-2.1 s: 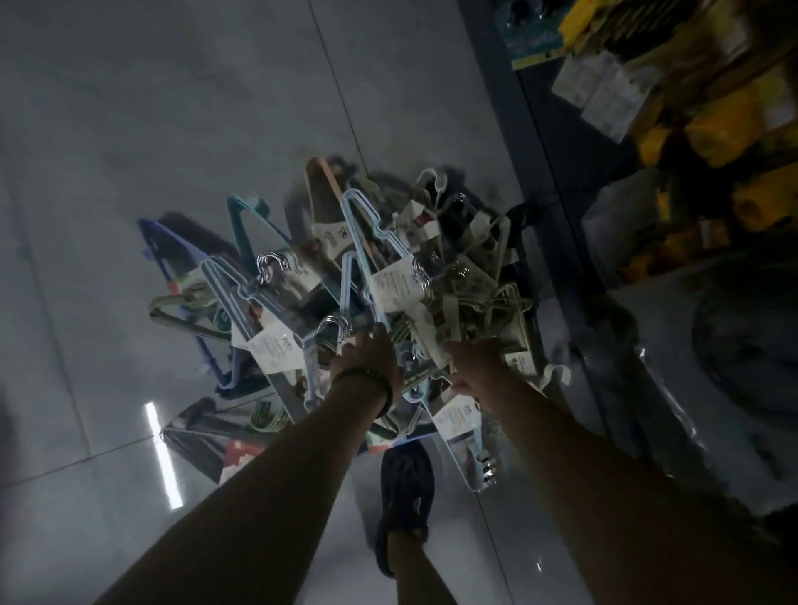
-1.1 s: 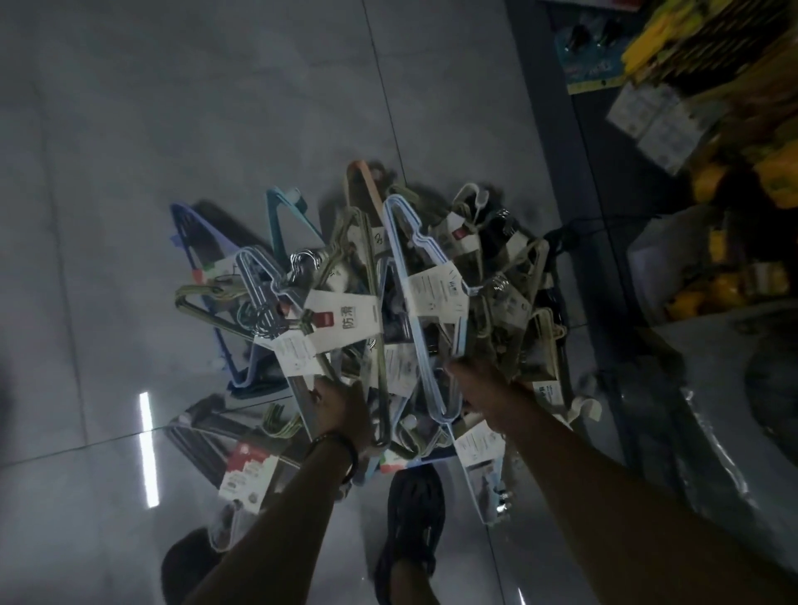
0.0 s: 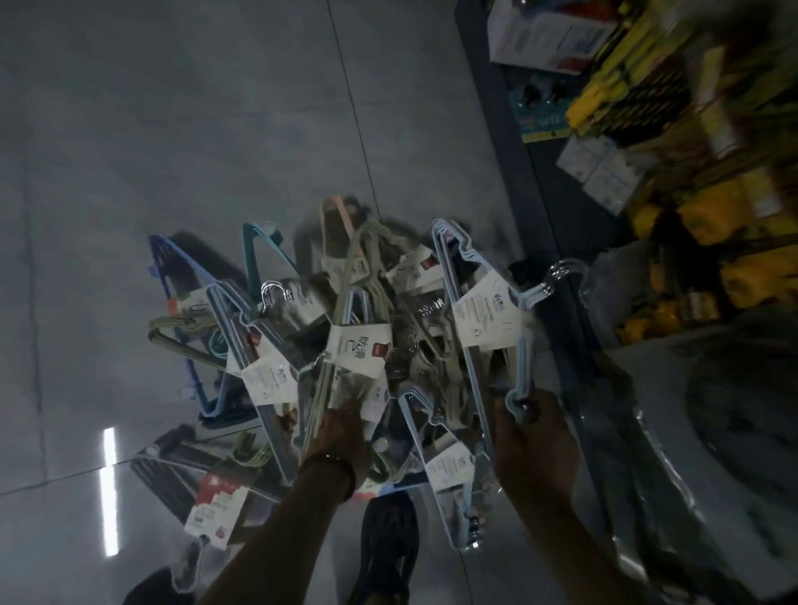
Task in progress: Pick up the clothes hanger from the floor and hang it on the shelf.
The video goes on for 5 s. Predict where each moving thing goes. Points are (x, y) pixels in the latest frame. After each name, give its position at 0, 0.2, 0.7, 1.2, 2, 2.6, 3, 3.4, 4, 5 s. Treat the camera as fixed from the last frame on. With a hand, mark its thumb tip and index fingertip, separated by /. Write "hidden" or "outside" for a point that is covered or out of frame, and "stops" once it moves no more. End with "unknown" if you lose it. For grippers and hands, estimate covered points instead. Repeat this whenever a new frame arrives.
green hanger bundle: (357, 348) (360, 347) (360, 370) (339, 385) (331, 395) hidden hidden hidden hidden hidden
pink and blue hanger bundle: (485, 318) (464, 321) (401, 296) (379, 345) (385, 346) hidden hidden hidden hidden hidden
left hand: (363, 439)/(354, 392) (368, 405)/(362, 397) (397, 338)/(383, 296) (348, 329)/(319, 312) (383, 341)/(361, 322) unknown
right hand: (505, 397)/(514, 400) (477, 403)/(478, 413) (434, 396)/(428, 393) (405, 335)/(405, 341) (393, 389)/(389, 379) unknown

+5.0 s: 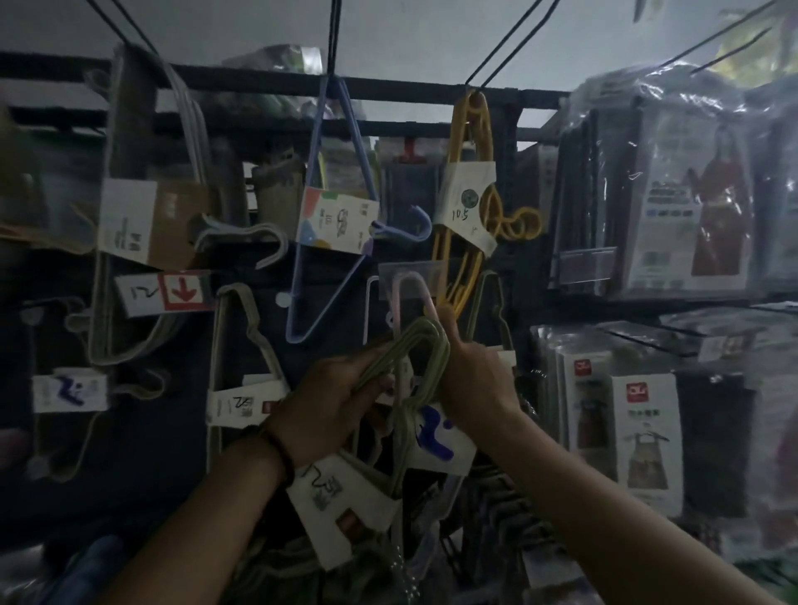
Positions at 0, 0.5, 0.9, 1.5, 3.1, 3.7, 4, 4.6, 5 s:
green hanger bundle: (355, 493) (370, 485) (400, 484) (546, 429) (518, 363) (529, 365) (524, 384) hidden hidden
pink and blue hanger bundle: (431, 430) (392, 393) (387, 383) (387, 383) (387, 383) (387, 383) (387, 383) hidden hidden
left hand: (387, 375)/(408, 347) (356, 378)/(369, 376) (372, 381)/(384, 384) (520, 346)/(503, 312) (516, 387)/(490, 328) (526, 398)/(521, 392) outside unknown
right hand: (439, 373)/(439, 310) (384, 334)/(396, 318) (426, 321)/(430, 337) (545, 376)/(549, 354) (519, 331)/(517, 324) (519, 357)/(526, 327) (414, 525)/(421, 542) unknown

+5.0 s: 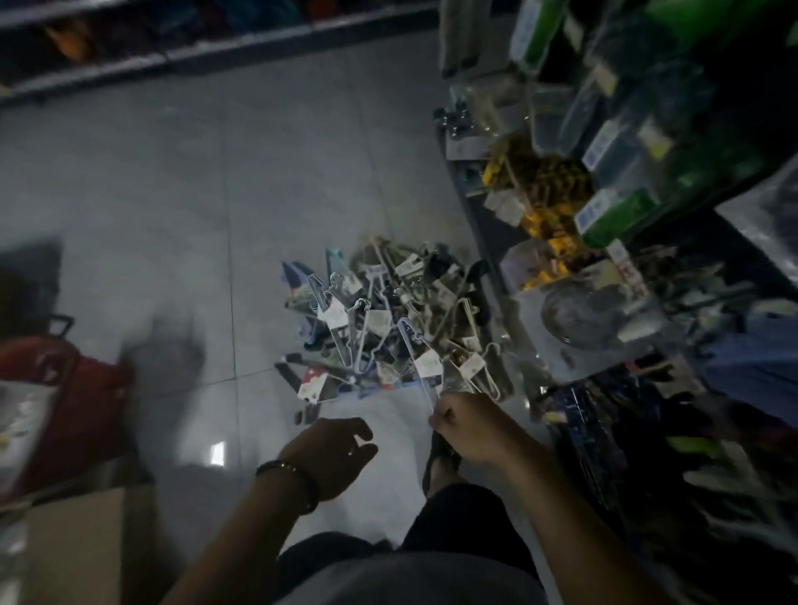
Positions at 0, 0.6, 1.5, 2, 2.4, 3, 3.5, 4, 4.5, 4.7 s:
pink and blue hanger bundle: (426, 363) (426, 363) (417, 363) (430, 335) (434, 326) (437, 320) (446, 350) (396, 321) (390, 326) (391, 329)
pink and blue hanger bundle: (375, 322) (375, 322) (376, 315) (372, 297) (378, 284) (386, 287) (388, 335) (371, 309) (371, 309) (376, 320)
left hand: (375, 444)/(375, 436) (372, 355)/(367, 355) (370, 350)/(369, 348) (368, 314)/(375, 313) (372, 310)/(377, 299) (354, 243)/(355, 247) (369, 300)/(363, 304) (385, 319)/(399, 351) (387, 322)/(384, 312) (391, 325)/(380, 317)
right hand: (427, 417)/(440, 427) (443, 349)/(446, 354) (421, 358)/(435, 360) (440, 323)/(446, 333) (446, 315)/(446, 327) (448, 305)/(451, 322) (456, 335)/(457, 351) (413, 320)/(410, 324) (400, 313)/(396, 320) (395, 318)/(401, 333)

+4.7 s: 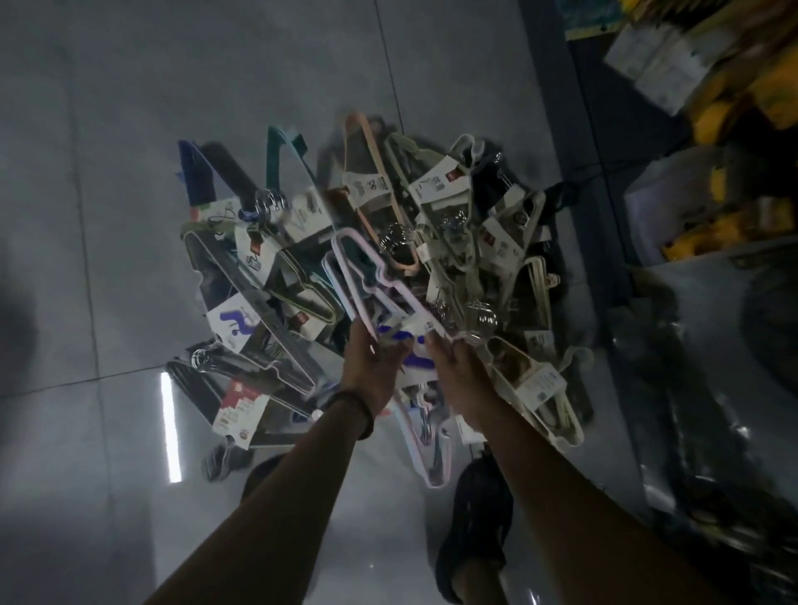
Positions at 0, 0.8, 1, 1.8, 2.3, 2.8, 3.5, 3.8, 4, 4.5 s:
pink and blue hanger bundle: (409, 346) (387, 364) (398, 394) hidden hidden hidden hidden hidden hidden hidden
pink and blue hanger bundle: (380, 343) (365, 365) (369, 396) hidden hidden hidden hidden hidden hidden hidden
left hand: (411, 338)/(386, 313) (392, 364)/(358, 346) (395, 392)/(370, 353) unknown
right hand: (425, 327)/(428, 347) (410, 370)/(406, 375) (424, 395)/(445, 387) unknown

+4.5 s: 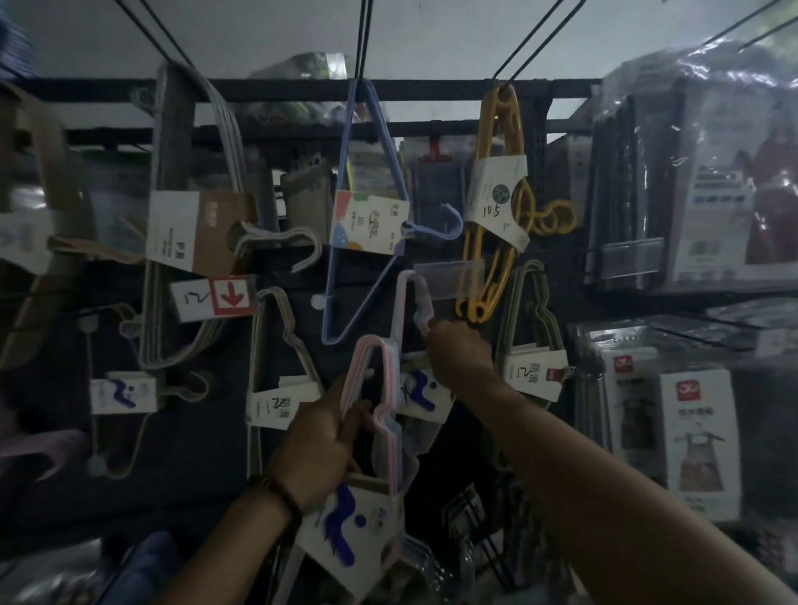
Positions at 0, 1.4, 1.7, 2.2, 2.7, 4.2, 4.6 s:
pink and blue hanger bundle: (421, 384) (405, 362) (405, 362) hidden hidden hidden hidden
pink and blue hanger bundle: (353, 524) (450, 443) (455, 438) (429, 401) (433, 417) hidden hidden
left hand: (366, 398)/(379, 370) (432, 424)/(412, 358) (435, 417)/(424, 352) (418, 415)/(406, 342) outside/(307, 604) unknown
right hand: (439, 355)/(434, 333) (469, 368)/(471, 321) (468, 373)/(469, 322) (444, 357)/(435, 334) (336, 546)/(330, 518) unknown

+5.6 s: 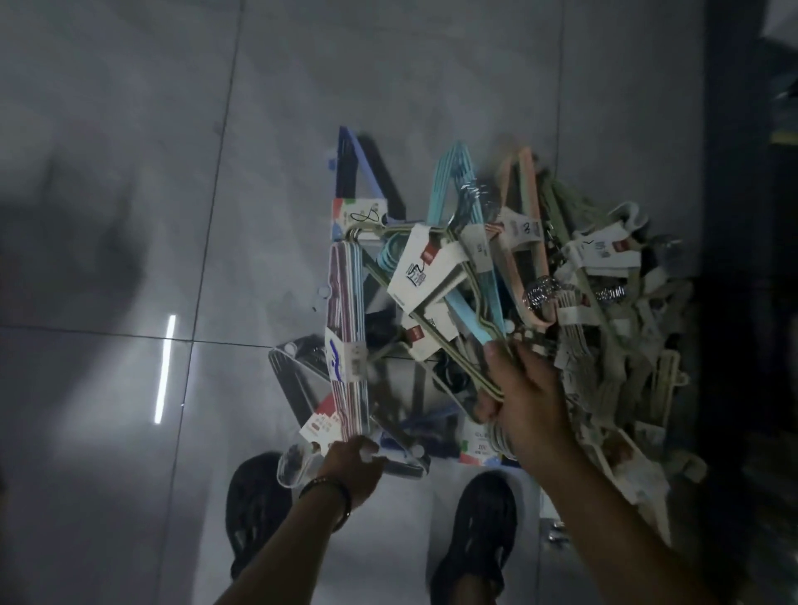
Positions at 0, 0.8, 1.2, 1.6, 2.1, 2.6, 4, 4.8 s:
pink and blue hanger bundle: (345, 357) (345, 331) (339, 333) (341, 335) (344, 340) (321, 348) stops
green hanger bundle: (426, 274) (439, 244) (369, 291) (338, 313) (339, 313) (314, 322) (298, 313) (272, 317)
turquoise hanger bundle: (471, 247) (471, 247) (471, 247) (471, 247) (471, 247) (449, 257) (441, 260) (432, 260)
left hand: (385, 458)/(379, 448) (388, 402)/(384, 404) (305, 366)/(343, 378) (335, 381)/(354, 398) (349, 372)/(355, 377) (308, 391)/(308, 389) (274, 367)/(273, 389) (277, 377)/(284, 394)
right hand: (489, 345)/(481, 366) (460, 371)/(451, 382) (386, 387)/(407, 376) (332, 418)/(330, 424) (341, 347)/(359, 339) (416, 309)/(432, 283) (350, 307)/(369, 295) (350, 314)/(359, 303)

